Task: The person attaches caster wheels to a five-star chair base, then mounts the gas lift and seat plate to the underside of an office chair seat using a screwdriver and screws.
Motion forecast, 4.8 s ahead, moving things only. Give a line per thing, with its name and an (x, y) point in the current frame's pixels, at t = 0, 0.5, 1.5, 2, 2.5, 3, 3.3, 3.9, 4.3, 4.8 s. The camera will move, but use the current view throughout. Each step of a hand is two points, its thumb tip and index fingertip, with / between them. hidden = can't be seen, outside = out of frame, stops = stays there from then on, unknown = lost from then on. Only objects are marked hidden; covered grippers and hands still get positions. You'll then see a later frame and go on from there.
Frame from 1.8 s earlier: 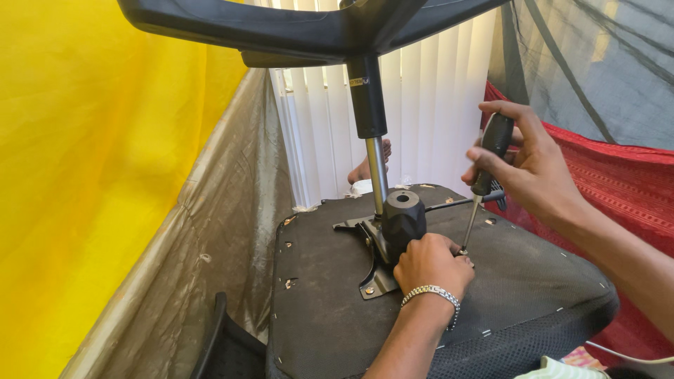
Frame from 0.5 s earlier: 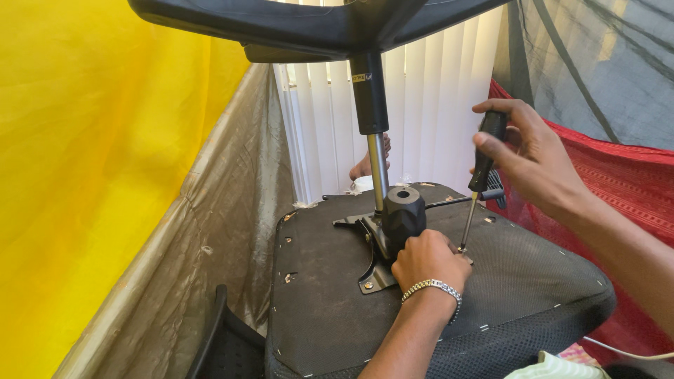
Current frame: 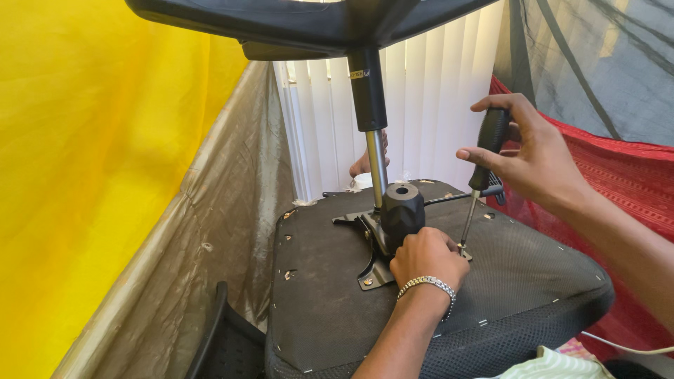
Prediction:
right hand: (470, 154)/(482, 111) (468, 157)/(482, 111) (469, 151)/(477, 112) (474, 144)/(461, 108) (493, 136)/(470, 107) (477, 144)/(479, 115) (477, 152)/(474, 107) (475, 150)/(475, 108) (481, 138)/(471, 104) (477, 144)/(476, 115)

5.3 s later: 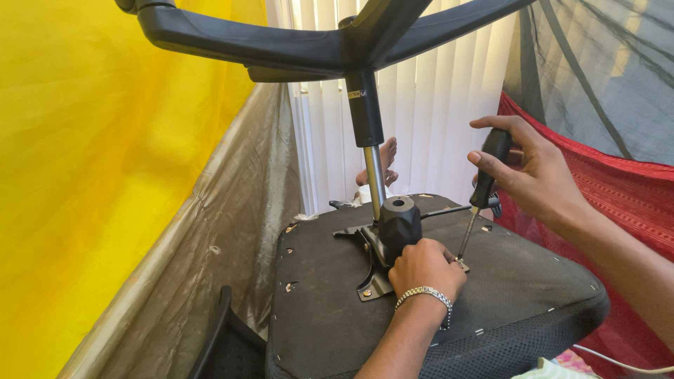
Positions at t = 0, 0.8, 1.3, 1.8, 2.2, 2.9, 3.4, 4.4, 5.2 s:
black-handled screwdriver: (481, 193) (478, 190) (466, 194) (467, 203) (469, 199) (470, 194) (468, 204) (465, 193) (454, 192)
left hand: (457, 267)/(452, 265) (453, 267)/(447, 264) (453, 271)/(443, 269) (448, 277)/(440, 270) (456, 274)/(446, 268) (451, 264)/(445, 263) (451, 266)/(446, 263) (455, 258)/(446, 258) (448, 259)/(444, 255)
right hand: (477, 158)/(476, 128) (489, 155)/(478, 120) (465, 164)/(461, 126) (462, 174)/(462, 136) (460, 173)/(460, 134) (482, 169)/(476, 124) (458, 184)/(469, 142) (465, 158)/(462, 128) (456, 170)/(454, 134)

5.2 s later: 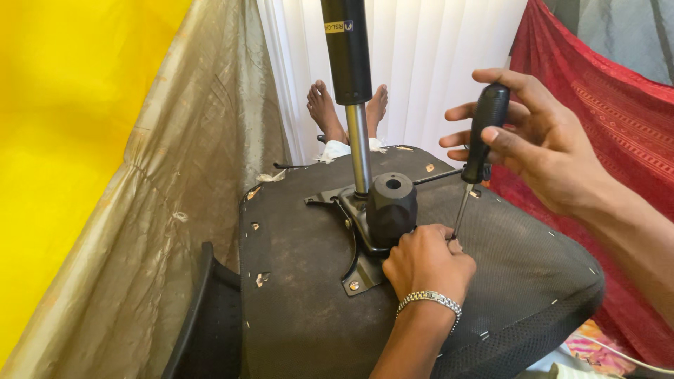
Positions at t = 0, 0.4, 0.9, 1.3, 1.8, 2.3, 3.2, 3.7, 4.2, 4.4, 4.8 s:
left hand: (454, 244)/(449, 236) (458, 242)/(449, 242) (462, 237)/(454, 241) (458, 237)/(452, 236) (462, 239)/(455, 241) (460, 245)/(454, 243) (456, 243)/(450, 242) (438, 249)/(436, 244) (446, 243)/(441, 239) (451, 250)/(444, 242) (451, 246)/(443, 253)
right hand: (481, 135)/(479, 77) (468, 138)/(483, 83) (455, 138)/(501, 90) (490, 132)/(477, 76) (470, 133)/(504, 86) (467, 150)/(481, 85) (457, 140)/(503, 85) (477, 141)/(480, 83) (483, 125)/(477, 80) (458, 130)/(487, 92) (494, 94)/(491, 110)

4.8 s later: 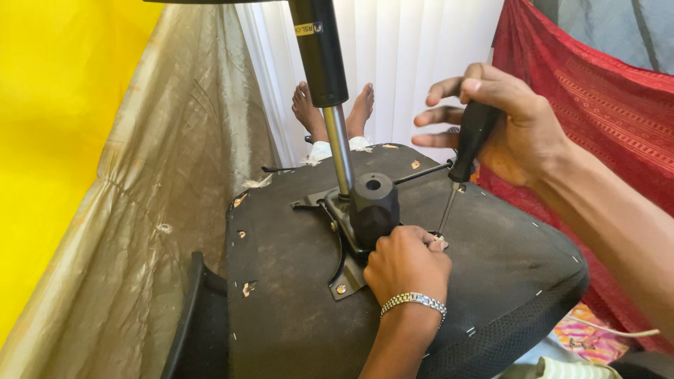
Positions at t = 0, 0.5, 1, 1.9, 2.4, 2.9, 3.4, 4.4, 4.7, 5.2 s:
black-handled screwdriver: (463, 163) (448, 176) (446, 165) (434, 175) (451, 169) (452, 178) (450, 169) (466, 177) (449, 169) (442, 178)
right hand: (473, 87)/(472, 102) (435, 86)/(456, 130) (453, 83)/(432, 99) (404, 132)/(428, 99) (447, 91)/(438, 114) (443, 85)/(460, 127) (427, 79)/(435, 118) (468, 79)/(480, 132) (452, 79)/(436, 117) (422, 124)/(422, 135)

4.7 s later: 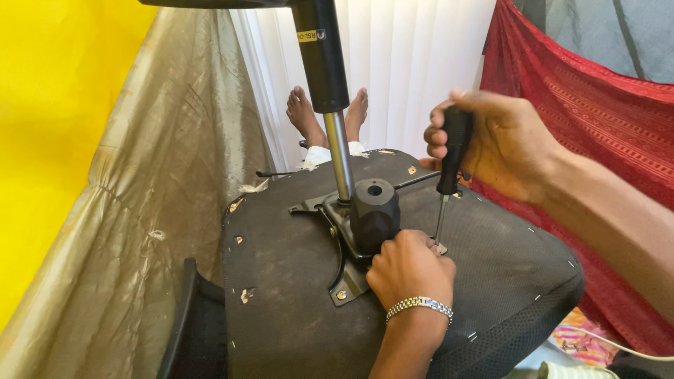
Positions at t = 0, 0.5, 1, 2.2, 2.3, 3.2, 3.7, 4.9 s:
black-handled screwdriver: (450, 174) (443, 184) (456, 212) (463, 237) (460, 238) (454, 257) (445, 247) hidden
black office chair seat with gas lift and star base: (347, 202) (347, 199) (337, 211) (348, 204) (345, 203) (347, 197) (355, 198) (360, 193)
left hand: (434, 251)/(429, 250) (433, 253)/(427, 252) (310, 180)/(321, 196) (336, 185)/(354, 212) (337, 183)/(353, 210) (340, 179)/(357, 209) (309, 183)/(339, 190) (302, 192)/(302, 188)
right hand: (453, 84)/(437, 122) (423, 129)/(422, 140) (388, 179)/(372, 174) (389, 170)/(407, 214) (388, 169)/(407, 214) (397, 171)/(389, 211) (390, 179)/(388, 209) (377, 188)/(372, 171)

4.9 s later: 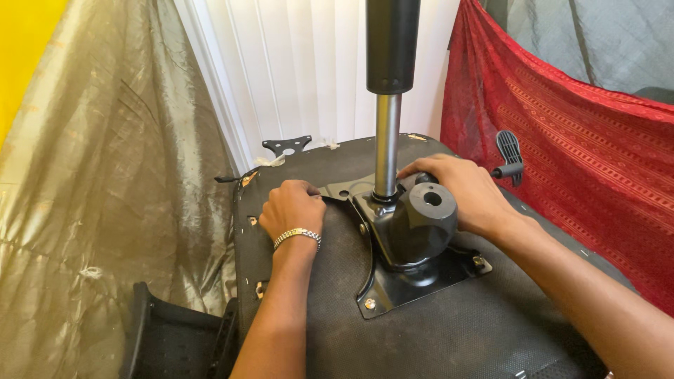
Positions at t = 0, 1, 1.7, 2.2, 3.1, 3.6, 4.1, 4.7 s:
black-handled screwdriver: hidden hidden (522, 200) (561, 275) (536, 240) (455, 202) (487, 181) (518, 141)
black office chair seat with gas lift and star base: (384, 200) (402, 207) (398, 208) (395, 213) (394, 212) (388, 208) (397, 199) (406, 196)
left hand: (312, 198)/(311, 193) (343, 191)/(340, 189) (435, 139)/(405, 172) (422, 143)/(401, 175) (415, 145)/(396, 175) (417, 133)/(393, 170) (422, 117)/(390, 164) (421, 111)/(398, 143)
right hand: (411, 197)/(402, 177) (437, 214)/(434, 197) (453, 150)/(444, 157) (476, 263)/(475, 259) (458, 227)/(454, 213) (408, 232)/(416, 182) (440, 222)/(432, 175) (491, 182)/(450, 146)

